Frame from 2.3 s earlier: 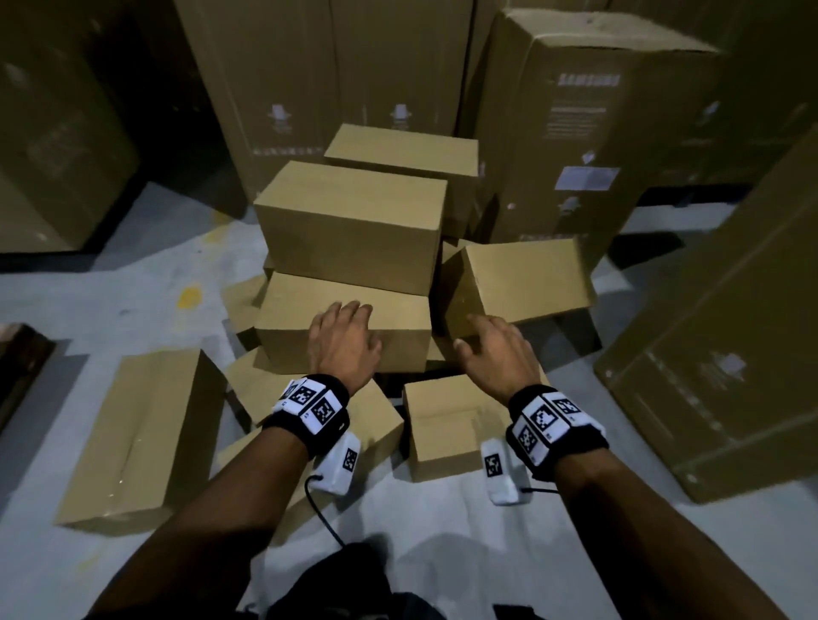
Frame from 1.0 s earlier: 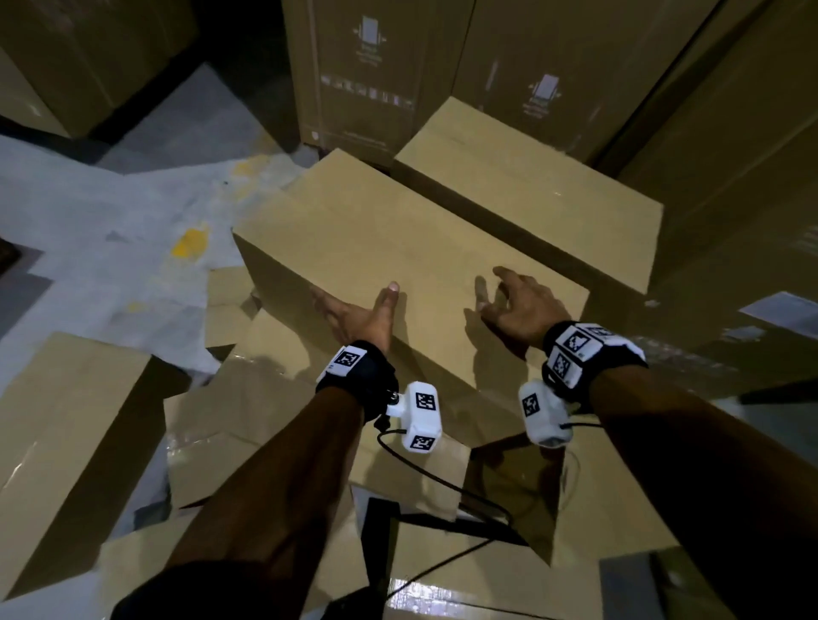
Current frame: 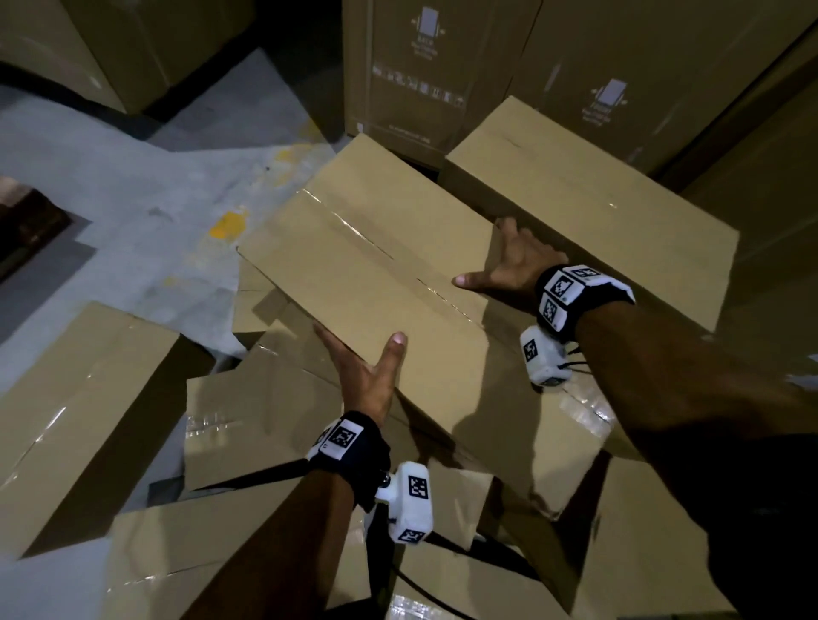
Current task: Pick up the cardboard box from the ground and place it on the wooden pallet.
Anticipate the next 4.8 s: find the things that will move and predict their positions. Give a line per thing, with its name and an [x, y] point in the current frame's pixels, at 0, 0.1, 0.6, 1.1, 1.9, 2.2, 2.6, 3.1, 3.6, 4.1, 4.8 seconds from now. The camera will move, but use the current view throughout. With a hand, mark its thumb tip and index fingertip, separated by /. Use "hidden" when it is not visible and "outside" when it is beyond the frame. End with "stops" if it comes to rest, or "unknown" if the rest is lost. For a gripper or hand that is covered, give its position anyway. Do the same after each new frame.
long taped brown cardboard box: [422, 313] [421, 323] [395, 365] [389, 375] hidden hidden hidden hidden hidden hidden hidden
left hand: [402, 335]/[315, 324] [391, 347]/[307, 336] [376, 384]/[299, 371] [373, 392]/[294, 376] unknown
right hand: [460, 280]/[503, 223] [456, 287]/[495, 231] [434, 329]/[443, 232] [445, 347]/[464, 239] unknown

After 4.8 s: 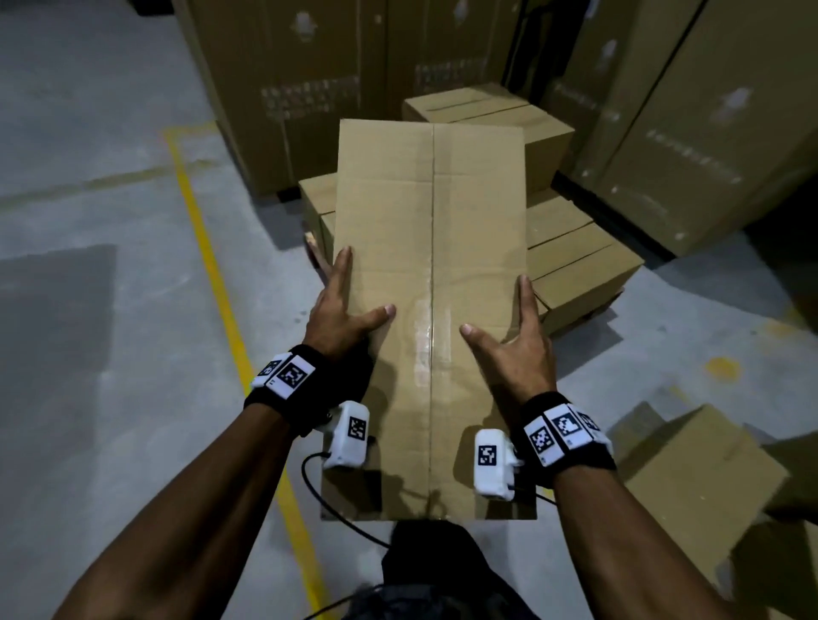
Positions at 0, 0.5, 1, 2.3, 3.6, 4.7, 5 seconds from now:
long taped brown cardboard box: [432, 317] [447, 216] [451, 192] [448, 185] [491, 187] [481, 169] [477, 172]
left hand: [389, 308]/[343, 249] [427, 191]/[408, 151] [441, 170]/[441, 142] [449, 162]/[460, 146] [489, 163]/[492, 151] [458, 161]/[480, 146] [459, 165]/[482, 149]
right hand: [468, 329]/[535, 275] [472, 212]/[527, 194] [471, 186]/[524, 181] [464, 180]/[506, 200] [506, 187]/[538, 207] [427, 194]/[458, 186] [418, 198]/[452, 190]

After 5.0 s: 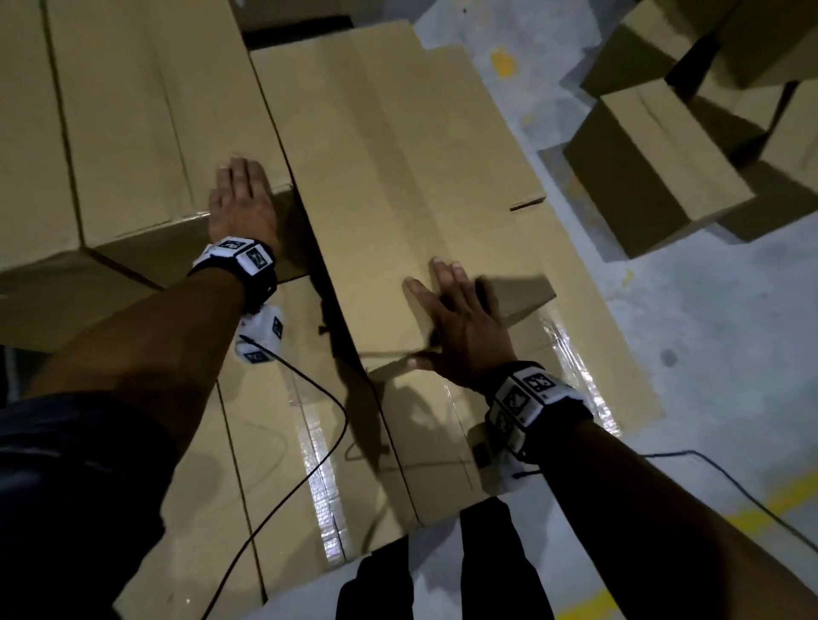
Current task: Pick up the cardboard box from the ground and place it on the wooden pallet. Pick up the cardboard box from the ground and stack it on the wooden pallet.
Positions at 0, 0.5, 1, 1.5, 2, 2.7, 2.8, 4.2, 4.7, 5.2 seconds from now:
long taped brown cardboard box: [396, 205] [387, 185] [376, 143] [356, 92] [350, 79] [348, 80] [347, 77] [373, 133] [373, 133] hidden
left hand: [260, 231]/[243, 161] [263, 231]/[246, 154] [266, 229]/[251, 152] [290, 234]/[260, 152] [313, 202]/[263, 149] [307, 200]/[262, 152] [306, 200]/[261, 152] outside outside outside
right hand: [408, 366]/[412, 278] [394, 337]/[396, 257] [370, 270]/[366, 197] [350, 207]/[344, 144] [344, 190]/[336, 128] [343, 191]/[335, 132] [343, 190]/[334, 132] outside outside outside

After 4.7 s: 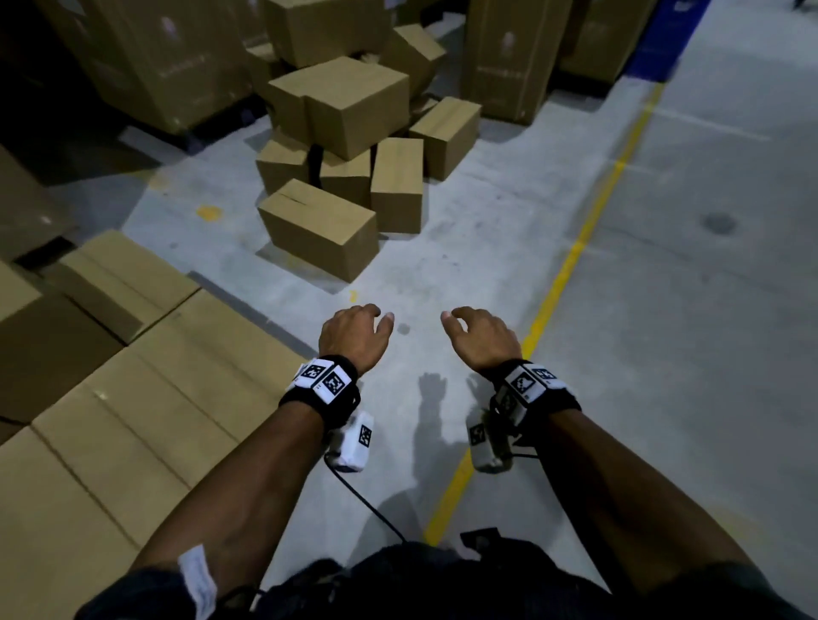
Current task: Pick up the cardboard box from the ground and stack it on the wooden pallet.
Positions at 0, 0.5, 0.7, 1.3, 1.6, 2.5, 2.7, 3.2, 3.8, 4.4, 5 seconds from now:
left hand: [390, 313]/[379, 312] [461, 228]/[450, 236] [468, 178]/[458, 187] [482, 99]/[473, 108] [491, 51]/[481, 61] [474, 13]/[466, 22] [463, 13]/[458, 24] [430, 11]/[430, 22] [377, 61]/[374, 78] [356, 89]/[349, 103] [362, 95]/[355, 108]
right hand: [447, 312]/[454, 313] [510, 229]/[508, 242] [513, 179]/[515, 198] [520, 105]/[521, 119] [523, 48]/[523, 60] [497, 5]/[498, 16] [483, 1]/[481, 10] [441, 0]/[436, 11] [392, 37]/[388, 44] [357, 76]/[346, 72] [355, 79]/[346, 75]

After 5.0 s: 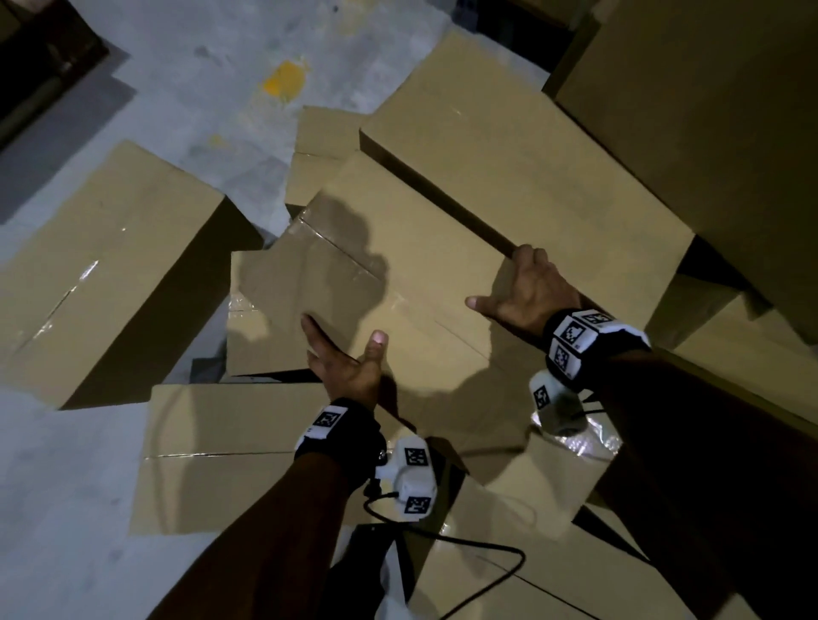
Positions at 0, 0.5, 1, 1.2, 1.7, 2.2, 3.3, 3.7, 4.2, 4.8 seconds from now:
long taped brown cardboard box: [422, 326] [416, 343] [429, 360] [412, 348] [447, 550] hidden hidden hidden hidden hidden
left hand: [379, 335]/[302, 319] [378, 374]/[299, 377] [423, 423]/[331, 433] [415, 435]/[305, 434] outside unknown
right hand: [470, 300]/[516, 262] [461, 349]/[472, 248] [482, 384]/[500, 283] [489, 401]/[526, 285] outside unknown

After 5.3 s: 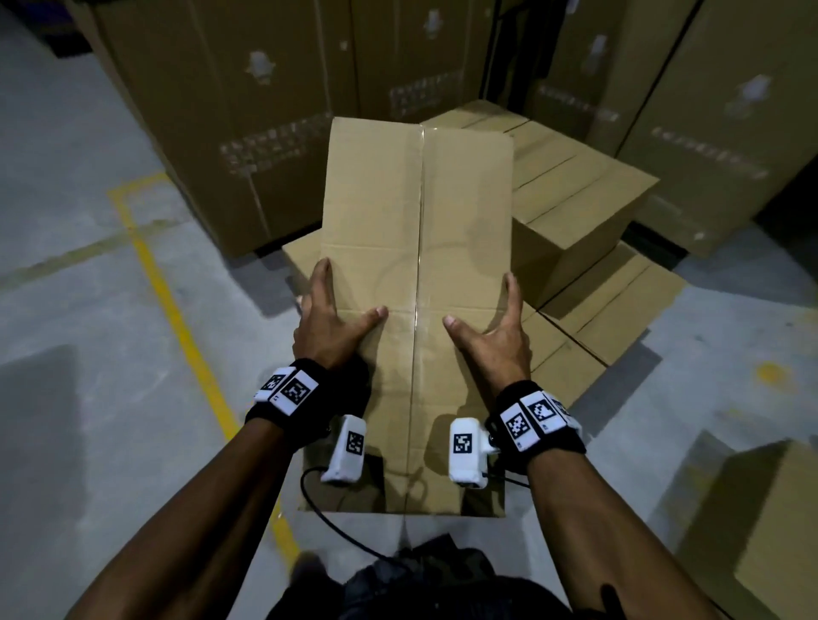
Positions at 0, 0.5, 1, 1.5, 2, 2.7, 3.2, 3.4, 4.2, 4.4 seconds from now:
long taped brown cardboard box: [415, 313] [421, 296] [449, 317] [516, 343] [556, 332] [582, 319] [587, 308] [586, 308] [580, 293] [579, 294]
left hand: [381, 308]/[321, 260] [402, 278]/[381, 230] [437, 289]/[434, 241] [514, 309]/[507, 270] [549, 307]/[536, 273] [568, 303]/[559, 267] [571, 294]/[566, 264] [571, 295]/[567, 266] [508, 338]/[537, 315] [505, 353]/[538, 327]
right hand: [449, 318]/[516, 272] [446, 304]/[521, 292] [471, 324]/[551, 337] [547, 345]/[616, 368] [584, 335]/[643, 355] [607, 320]/[659, 335] [612, 311]/[660, 324] [612, 312]/[660, 324] [531, 358]/[566, 335] [517, 369]/[561, 342]

